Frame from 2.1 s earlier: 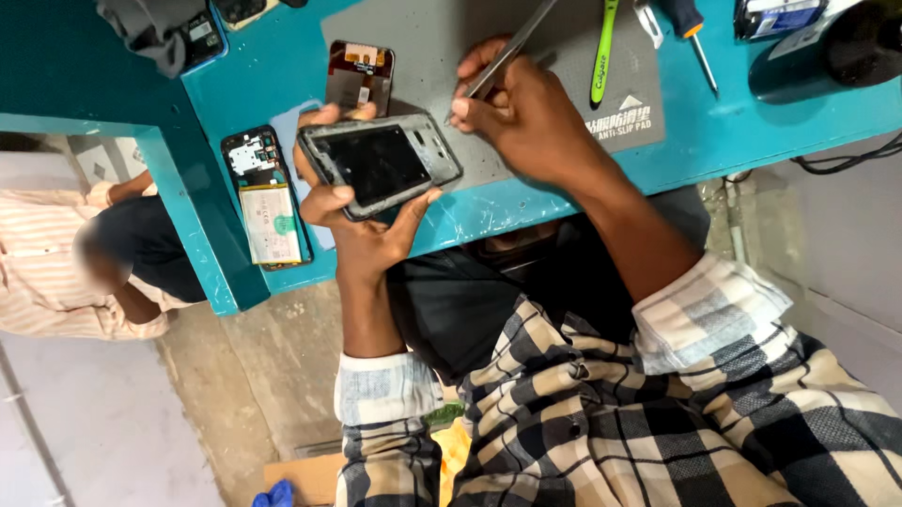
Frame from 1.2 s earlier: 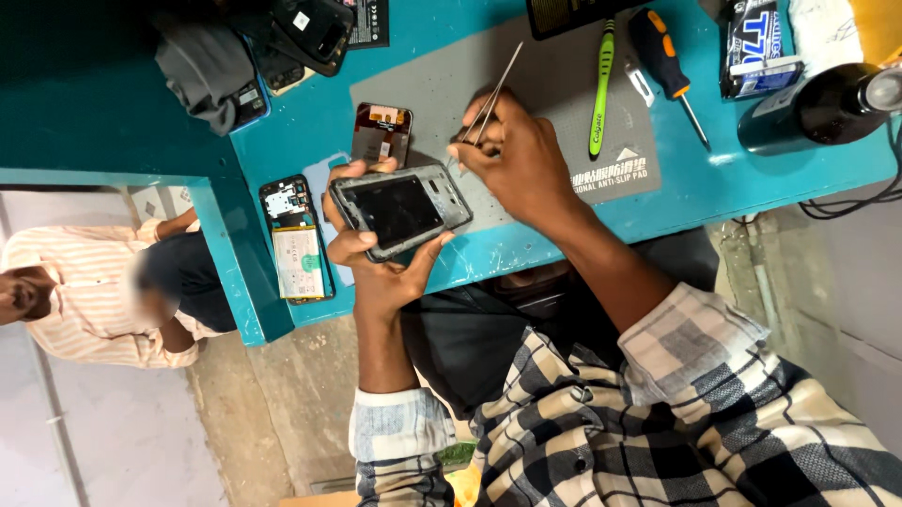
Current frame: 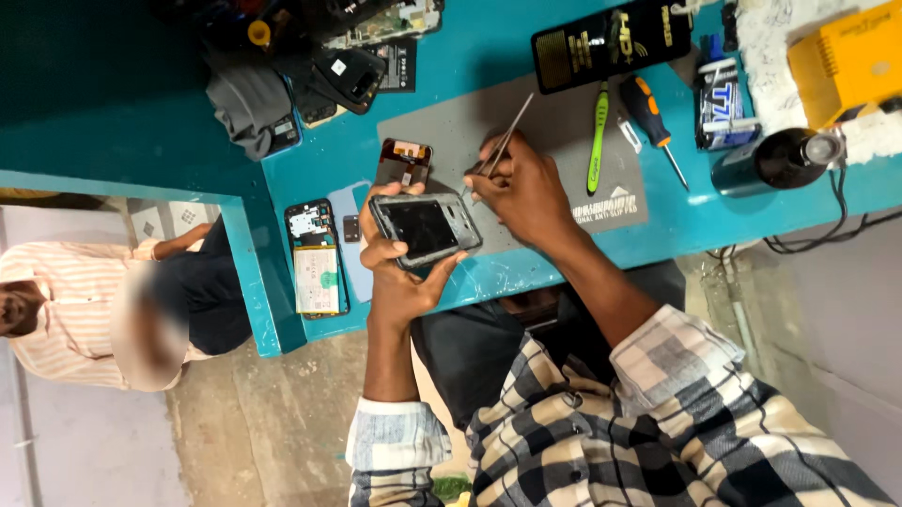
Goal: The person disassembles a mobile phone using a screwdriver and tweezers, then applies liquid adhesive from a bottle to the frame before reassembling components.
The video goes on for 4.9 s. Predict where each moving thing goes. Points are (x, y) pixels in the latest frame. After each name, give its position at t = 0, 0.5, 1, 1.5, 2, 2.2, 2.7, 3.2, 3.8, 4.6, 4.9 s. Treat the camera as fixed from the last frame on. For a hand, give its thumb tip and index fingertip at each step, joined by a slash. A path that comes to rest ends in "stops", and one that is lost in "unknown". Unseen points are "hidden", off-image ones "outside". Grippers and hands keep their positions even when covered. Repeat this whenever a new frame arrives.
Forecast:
grey phone frame with black centre: (426, 228) (423, 227) (409, 221) (414, 228) (402, 221) (365, 233) (391, 232) (417, 247) (350, 209) (374, 231) (361, 240)
metal tweezers: (506, 137) (504, 135) (499, 151) (522, 135) (468, 174) stops
green Colgate toothbrush: (599, 124) (599, 124) (599, 124) (599, 124) (620, 90) (600, 116) (514, 258) (501, 350) (464, 312) (488, 293) (472, 316)
left hand: (467, 251)/(399, 240) (466, 251)/(397, 239) (457, 246)/(379, 235) (460, 251)/(381, 242) (448, 252)/(333, 209) (353, 265)/(291, 186) (344, 247)/(344, 163) (376, 253)/(409, 169) (328, 240)/(279, 147) (354, 260)/(299, 159) (337, 264)/(285, 163)
right hand: (469, 182)/(486, 159) (469, 185)/(485, 164) (474, 169)/(490, 143) (483, 178)/(493, 150) (616, 115)/(624, 95) (594, 134)/(592, 100) (532, 268)/(496, 251) (523, 381)/(495, 358) (485, 342)/(461, 315) (502, 324)/(484, 302) (486, 352)/(476, 348)

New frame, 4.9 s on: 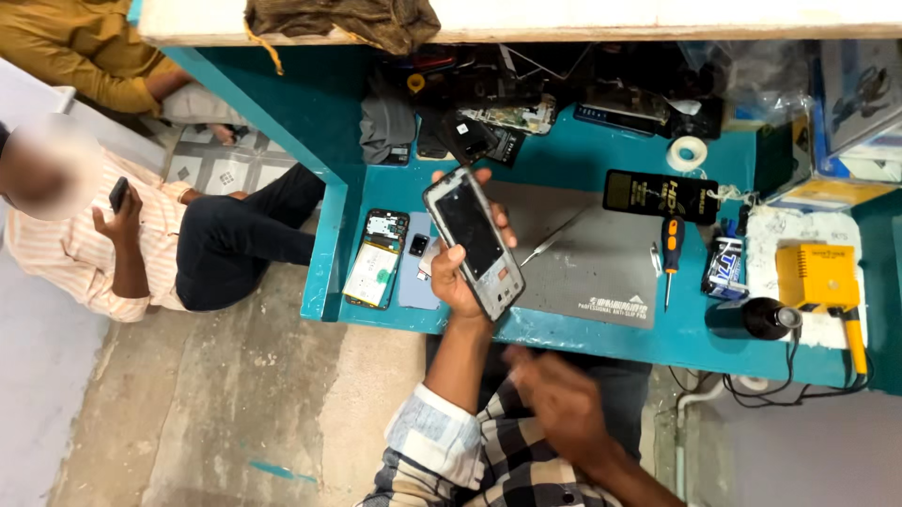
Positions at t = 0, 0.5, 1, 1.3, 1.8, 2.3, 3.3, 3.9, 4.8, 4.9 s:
grey phone frame with black centre: (474, 244) (463, 252) (460, 247) (453, 241) (466, 240) (486, 241) (516, 248) stops
metal tweezers: (554, 235) (554, 235) (554, 235) (554, 235) (554, 235) (551, 246) (624, 220) (584, 213) stops
green Colgate toothbrush: (507, 349) (532, 320) (556, 322) (539, 349) (608, 277) (650, 256) stops
left hand: (457, 250)/(440, 170) (448, 264)/(423, 182) (441, 257)/(424, 178) (439, 255)/(419, 178) (470, 259)/(407, 185) (505, 276)/(442, 199) (533, 285)/(506, 224) (531, 290)/(504, 230) (535, 286)/(508, 226) (535, 285)/(510, 226)
right hand: (520, 377)/(514, 370) (542, 352)/(537, 324) (565, 345)/(562, 320) (548, 371)/(541, 344) (609, 306)/(612, 285) (548, 222)/(577, 237) (580, 251)/(608, 221) (544, 243)/(555, 229) (542, 231)/(554, 222) (541, 232)/(553, 222)

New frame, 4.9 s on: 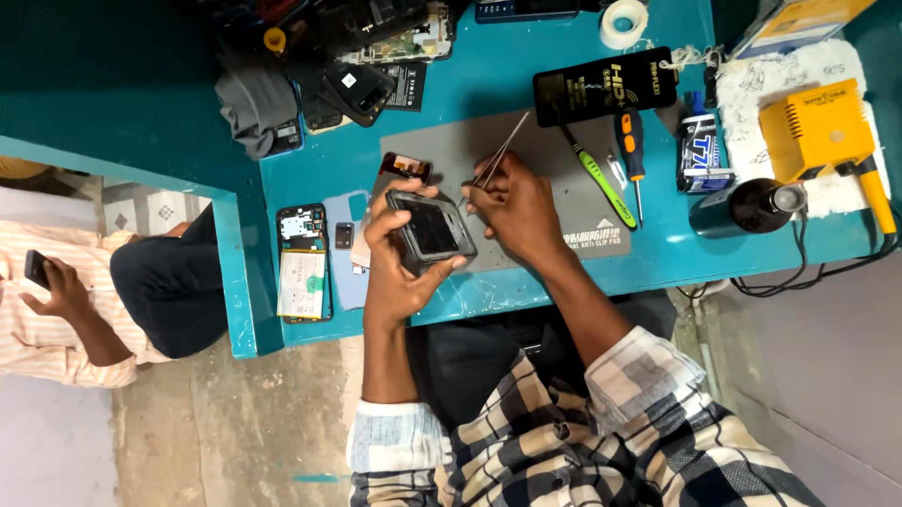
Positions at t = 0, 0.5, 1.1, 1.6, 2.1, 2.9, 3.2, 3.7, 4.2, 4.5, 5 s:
metal tweezers: (499, 154) (499, 151) (507, 164) (516, 154) (516, 170) (510, 182) (510, 179) (509, 175) (508, 176) (507, 181) (534, 234)
left hand: (468, 260)/(410, 213) (470, 259)/(409, 209) (475, 257)/(414, 202) (471, 252)/(411, 200) (469, 249)/(404, 197) (458, 247)/(392, 195) (458, 249)/(393, 202) (456, 245)/(394, 201) (457, 245)/(401, 208) (457, 247)/(405, 218) (479, 263)/(408, 238)
right hand: (466, 191)/(477, 174) (464, 190)/(476, 173) (476, 198)/(485, 186) (481, 196)/(490, 183) (484, 209)/(494, 195) (480, 223)/(488, 211) (478, 221)/(487, 209) (482, 219)/(486, 205) (476, 216)/(483, 205) (480, 228)/(485, 216) (502, 263)/(495, 259)

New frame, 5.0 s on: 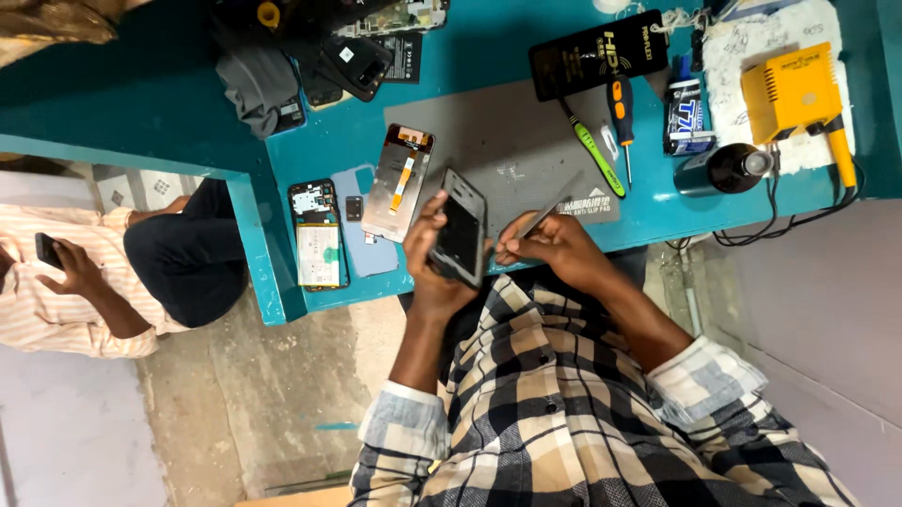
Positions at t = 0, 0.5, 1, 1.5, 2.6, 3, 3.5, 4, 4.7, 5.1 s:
grey phone frame with black centre: (459, 230) (487, 234) (498, 215) (483, 227) (471, 243) (471, 243) (471, 224) stops
metal tweezers: (543, 214) (536, 220) (529, 182) (497, 178) (490, 192) (493, 181) (534, 153) (514, 128) (498, 121) (495, 115)
left hand: (493, 245)/(429, 233) (514, 248)/(465, 258) (526, 267)/(484, 236) (508, 334)/(450, 180) (512, 306)/(464, 221) (515, 306)/(463, 220) (507, 288)/(469, 202) (508, 287)/(474, 206) (507, 288)/(466, 206) (502, 288)/(461, 204)
right hand: (513, 243)/(506, 238) (512, 231)/(512, 237) (517, 206)/(516, 220) (496, 204)/(499, 216) (481, 221)/(478, 230) (485, 215)/(479, 225) (521, 175)/(504, 189) (483, 160)/(489, 141) (470, 157)/(481, 138) (470, 153)/(481, 134)

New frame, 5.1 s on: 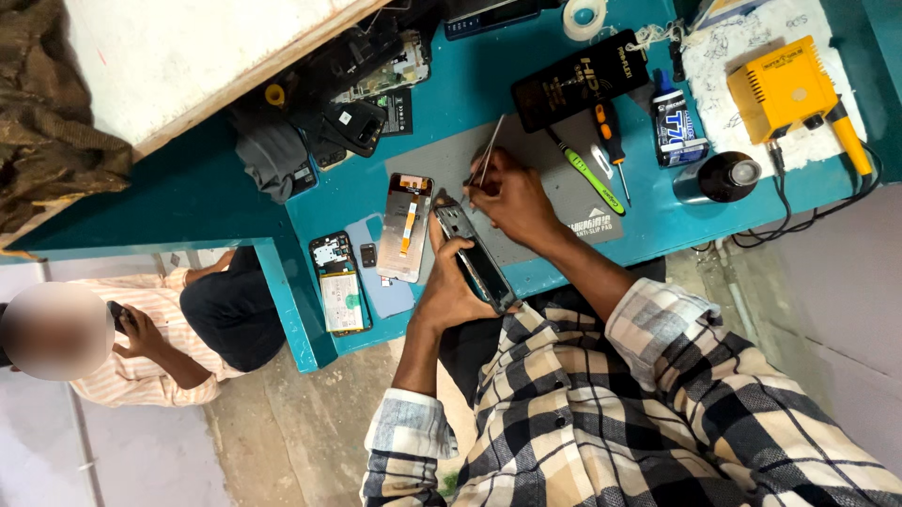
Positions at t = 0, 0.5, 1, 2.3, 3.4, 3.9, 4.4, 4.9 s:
metal tweezers: (486, 154) (484, 154) (487, 154) (497, 160) (502, 176) (505, 183) (503, 179) (511, 182)
left hand: (514, 314)/(464, 240) (513, 312)/(466, 239) (515, 311)/(467, 238) (513, 307)/(463, 238) (510, 306)/(462, 238) (507, 305)/(459, 243) (511, 304)/(464, 238) (509, 296)/(459, 234)
right hand: (467, 191)/(476, 172) (466, 192)/(476, 171) (469, 192)/(477, 170) (477, 202)/(481, 186) (480, 212)/(484, 201) (480, 216)/(487, 204) (479, 214)/(484, 200) (486, 219)/(492, 207)

